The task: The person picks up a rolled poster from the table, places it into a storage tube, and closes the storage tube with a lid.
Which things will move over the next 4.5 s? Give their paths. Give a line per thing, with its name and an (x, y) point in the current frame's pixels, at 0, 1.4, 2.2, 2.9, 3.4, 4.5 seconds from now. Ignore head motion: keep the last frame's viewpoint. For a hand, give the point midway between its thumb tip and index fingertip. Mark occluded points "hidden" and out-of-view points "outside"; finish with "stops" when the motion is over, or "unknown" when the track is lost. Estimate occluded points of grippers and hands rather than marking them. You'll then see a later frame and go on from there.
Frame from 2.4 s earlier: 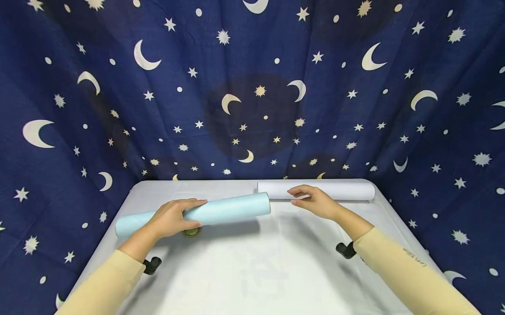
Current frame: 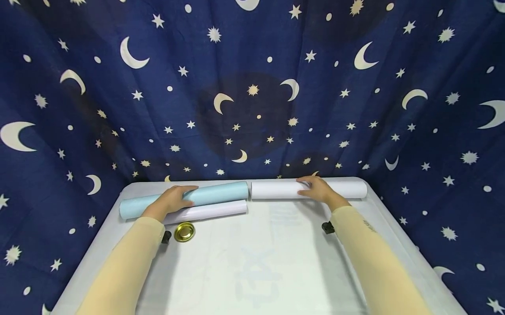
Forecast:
white storage tube: (309, 189) (311, 190) (320, 197) (320, 202) (319, 205) (317, 207)
left hand: (203, 195) (202, 204) (201, 212) (201, 214) stops
right hand: (306, 187) (305, 190) (314, 195) (313, 201) (311, 203) (310, 205)

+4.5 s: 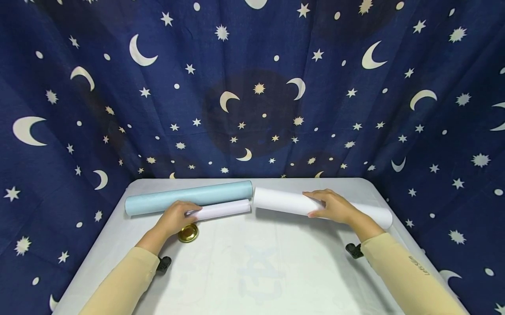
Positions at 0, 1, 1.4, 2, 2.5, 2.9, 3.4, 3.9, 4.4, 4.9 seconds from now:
white storage tube: (322, 207) (320, 208) (320, 210) (319, 211) (319, 212) (315, 213) (311, 212) (308, 212) stops
rolled white poster: (208, 212) (204, 207) (205, 207) (208, 211) (213, 212) (218, 213) (223, 213) (229, 212) stops
left hand: (207, 214) (199, 209) (199, 210) (206, 212) (210, 214) (214, 214) (219, 214) (228, 212) (231, 213) (232, 213)
right hand: (315, 205) (314, 207) (313, 209) (311, 211) (311, 212) (308, 214) (305, 214) unknown

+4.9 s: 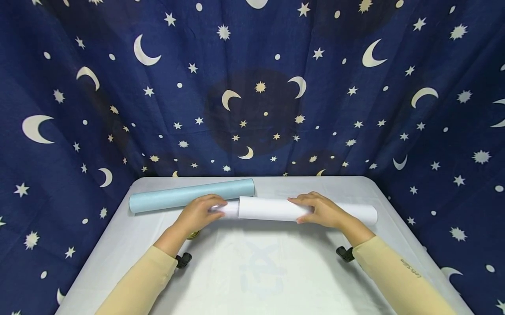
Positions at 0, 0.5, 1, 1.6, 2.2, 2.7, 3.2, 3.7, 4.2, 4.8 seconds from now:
left hand: (234, 210) (223, 208) (211, 203) (211, 205) (216, 206) (220, 207) (225, 208) (229, 208) (234, 209) (238, 211)

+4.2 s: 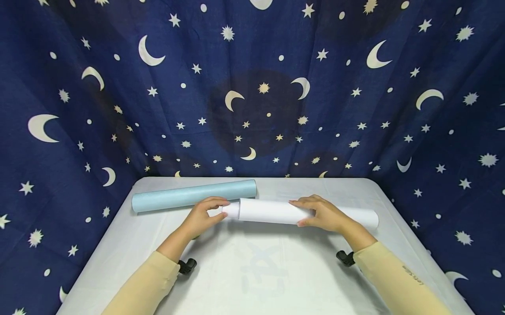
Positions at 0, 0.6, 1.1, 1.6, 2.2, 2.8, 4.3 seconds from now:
left hand: (236, 210) (240, 212) (242, 212) (243, 213) (246, 213) (238, 214) (205, 223)

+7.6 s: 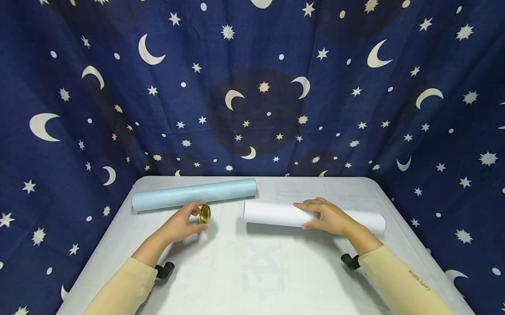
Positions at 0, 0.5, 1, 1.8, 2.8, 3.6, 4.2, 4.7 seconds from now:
white storage tube: (314, 217) (314, 216) (313, 216) (311, 216) (308, 217) (307, 217) (304, 217) (302, 218)
gold metal lid: (204, 214) (210, 209) (216, 207) (226, 207) (236, 210) (236, 211) stops
left hand: (215, 215) (220, 210) (225, 207) (236, 206) (245, 210) stops
right hand: (307, 217) (307, 217) (307, 216) (306, 217) (303, 218) (302, 218) (299, 218) (297, 218)

